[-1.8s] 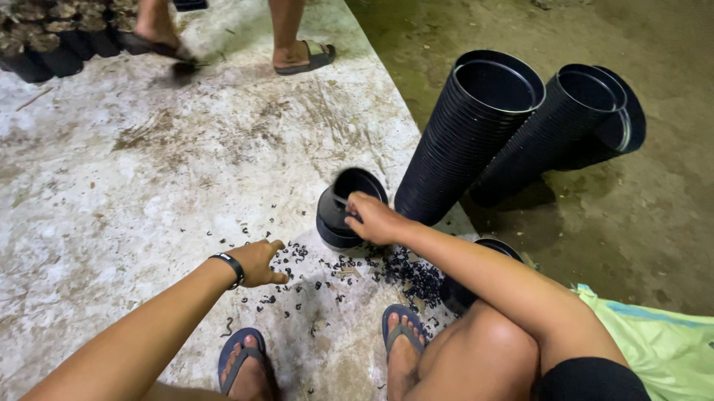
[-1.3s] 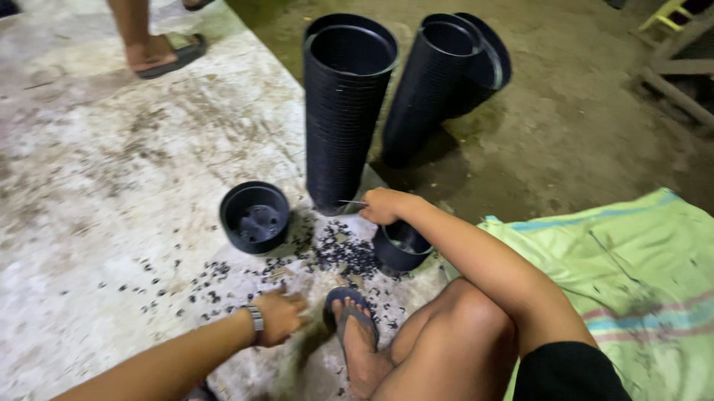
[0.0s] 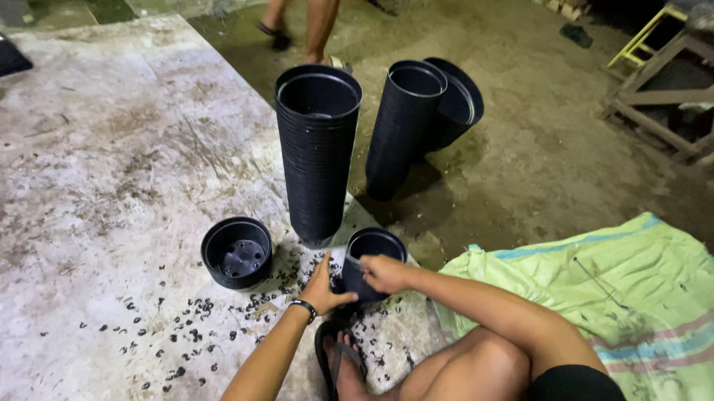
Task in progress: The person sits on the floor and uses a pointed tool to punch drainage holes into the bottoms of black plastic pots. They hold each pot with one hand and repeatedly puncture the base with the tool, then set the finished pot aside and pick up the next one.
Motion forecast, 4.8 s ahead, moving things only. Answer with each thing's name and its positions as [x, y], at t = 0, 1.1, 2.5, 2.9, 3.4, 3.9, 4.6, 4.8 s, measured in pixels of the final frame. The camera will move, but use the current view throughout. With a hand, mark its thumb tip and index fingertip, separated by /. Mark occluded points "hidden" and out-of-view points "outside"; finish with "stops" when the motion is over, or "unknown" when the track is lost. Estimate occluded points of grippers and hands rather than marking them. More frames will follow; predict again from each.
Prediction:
pointed metal blade tool: [355, 261] [357, 228] hidden hidden [286, 246] [247, 233] [217, 245] [208, 249]
short stack of black plastic pots: [374, 265] [331, 270] [294, 350] [293, 350] [293, 368] stops
black plastic pot: hidden hidden hidden hidden [256, 322] [185, 284] [217, 287] [190, 303]
left hand: [354, 298]/[325, 250] [341, 308]/[293, 256] [283, 377]/[275, 343] [296, 379]/[288, 365] [218, 318]/[222, 314] [135, 277]/[137, 268] [224, 335]/[170, 244] [207, 341]/[153, 256]
right hand: [366, 277]/[365, 272] [358, 253]/[360, 245] [311, 317]/[303, 310] [304, 313]/[301, 308] [270, 260]/[278, 265] [225, 283]/[234, 244] [209, 302]/[214, 250] [217, 270]/[229, 252]

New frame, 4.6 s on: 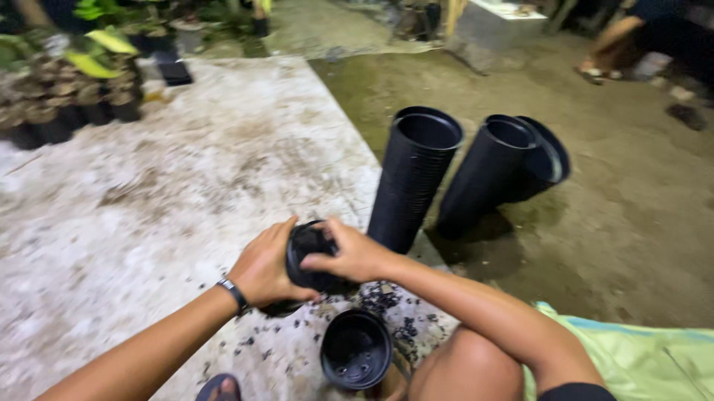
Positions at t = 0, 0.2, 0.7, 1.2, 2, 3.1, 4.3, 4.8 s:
pointed metal blade tool: [323, 225] [317, 226] [308, 246] [302, 252] [298, 255] [299, 250] [299, 257] [304, 248]
black plastic pot: [316, 257] [295, 264] [285, 273] [287, 282] [286, 289] [267, 272] [257, 259] [258, 263]
left hand: [314, 296]/[292, 216] [300, 298]/[280, 221] [288, 313]/[277, 235] [291, 322]/[287, 243] [295, 322]/[287, 247] [282, 313]/[279, 241] [269, 307]/[283, 237] [274, 299]/[258, 227]
right hand: [310, 266]/[318, 229] [321, 243]/[330, 233] [318, 254]/[326, 244] [314, 256]/[324, 248] [308, 259]/[326, 250] [311, 259]/[315, 250] [301, 262]/[316, 262] [315, 246]/[320, 265]

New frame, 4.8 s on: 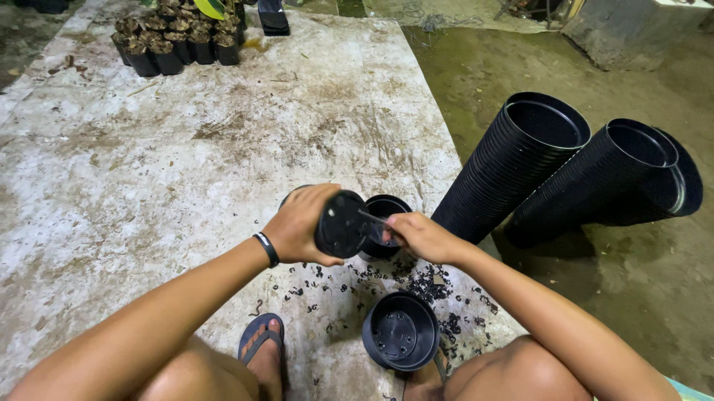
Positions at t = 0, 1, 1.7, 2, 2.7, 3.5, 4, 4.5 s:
pointed metal blade tool: [376, 219] [369, 231] [374, 241] [377, 225] [372, 224] [371, 226] [373, 230] [372, 224]
black plastic pot: [332, 223] [330, 236] [329, 221] [328, 218] [323, 210] stops
left hand: [340, 261]/[340, 187] [337, 266]/[336, 195] [325, 271]/[357, 208] [333, 264]/[340, 187] [338, 256]/[345, 186] [334, 262]/[339, 190] [338, 259]/[344, 193] [333, 261]/[350, 199]
right hand: [388, 219]/[388, 240] [396, 236]/[385, 218] [379, 239]/[389, 262] [386, 230]/[387, 228] [381, 226]/[384, 232] [377, 231]/[385, 230] [374, 237]/[388, 237] [380, 223]/[383, 244]

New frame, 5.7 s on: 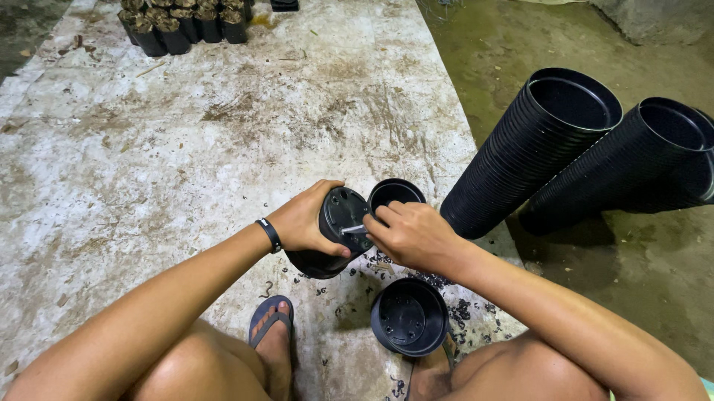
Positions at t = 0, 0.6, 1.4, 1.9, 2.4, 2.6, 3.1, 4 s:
pointed metal blade tool: [355, 229] [354, 233] [351, 222] [355, 227] [357, 232] [356, 236] [354, 228] [399, 196]
black plastic pot: [334, 229] [328, 217] [328, 195] [323, 180] [326, 185] [329, 193] [330, 182] [338, 190]
left hand: [345, 255]/[341, 185] [338, 255]/[342, 184] [338, 237]/[340, 160] [339, 233]/[340, 155] [342, 238]/[352, 164] [337, 244]/[356, 175] [342, 210]/[355, 175] [339, 232]/[326, 149]
right hand: [369, 238]/[373, 224] [372, 241]/[377, 231] [365, 231]/[372, 227] [362, 227]/[359, 245] [362, 241]/[370, 235] [358, 240]/[369, 249] [364, 225]/[363, 247] [400, 210]/[402, 210]

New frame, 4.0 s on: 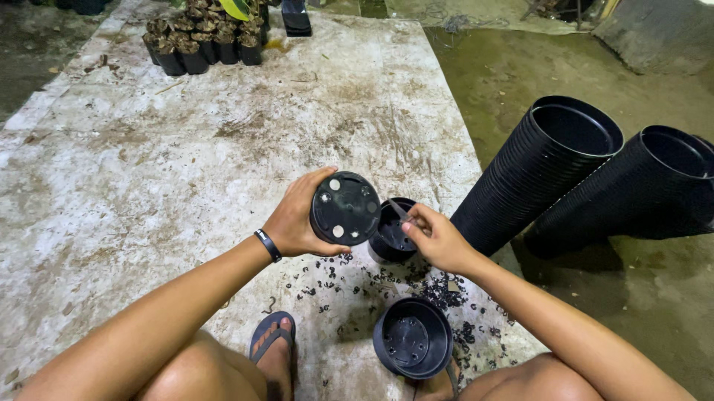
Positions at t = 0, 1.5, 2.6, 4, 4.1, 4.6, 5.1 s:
pointed metal blade tool: [404, 215] [423, 271] [400, 239] [395, 205] [385, 223] [363, 230] [365, 229]
black plastic pot: [344, 208] [399, 223] stops
black plastic pot: hidden [406, 336] [419, 316] [342, 242] [339, 242] [346, 254] [344, 246]
left hand: [345, 249]/[334, 170] [418, 387]/[409, 373] [414, 297]/[410, 301] [340, 275]/[347, 206] [336, 275]/[344, 207] [341, 287]/[357, 216] [346, 284]/[356, 216]
right hand: [404, 228]/[406, 229] [439, 287]/[441, 279] [402, 249]/[415, 254] [397, 219]/[399, 221] [392, 230]/[399, 227] [373, 237]/[388, 231] [369, 236]/[392, 235]

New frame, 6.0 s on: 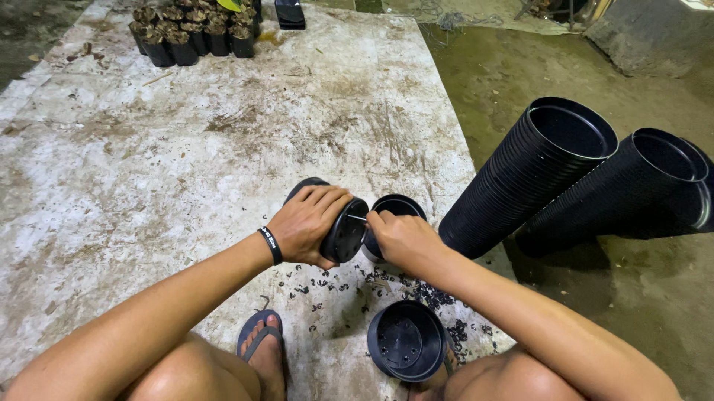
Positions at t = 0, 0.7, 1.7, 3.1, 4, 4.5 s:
pointed metal blade tool: [358, 218] [360, 221] [392, 229] [368, 234] [368, 228] [365, 218]
black plastic pot: [334, 225] [332, 218] [329, 218] [334, 243] [331, 232] [329, 222]
left hand: [333, 262]/[348, 194] [336, 255]/[349, 190] [326, 255]/[326, 183] [334, 275]/[344, 209] [325, 267]/[342, 197] [326, 261]/[343, 191]
right hand: [375, 232]/[380, 226] [369, 233]/[376, 227] [392, 224]/[392, 233] [383, 238]/[384, 221] [380, 232]/[384, 226] [391, 233]/[382, 221]

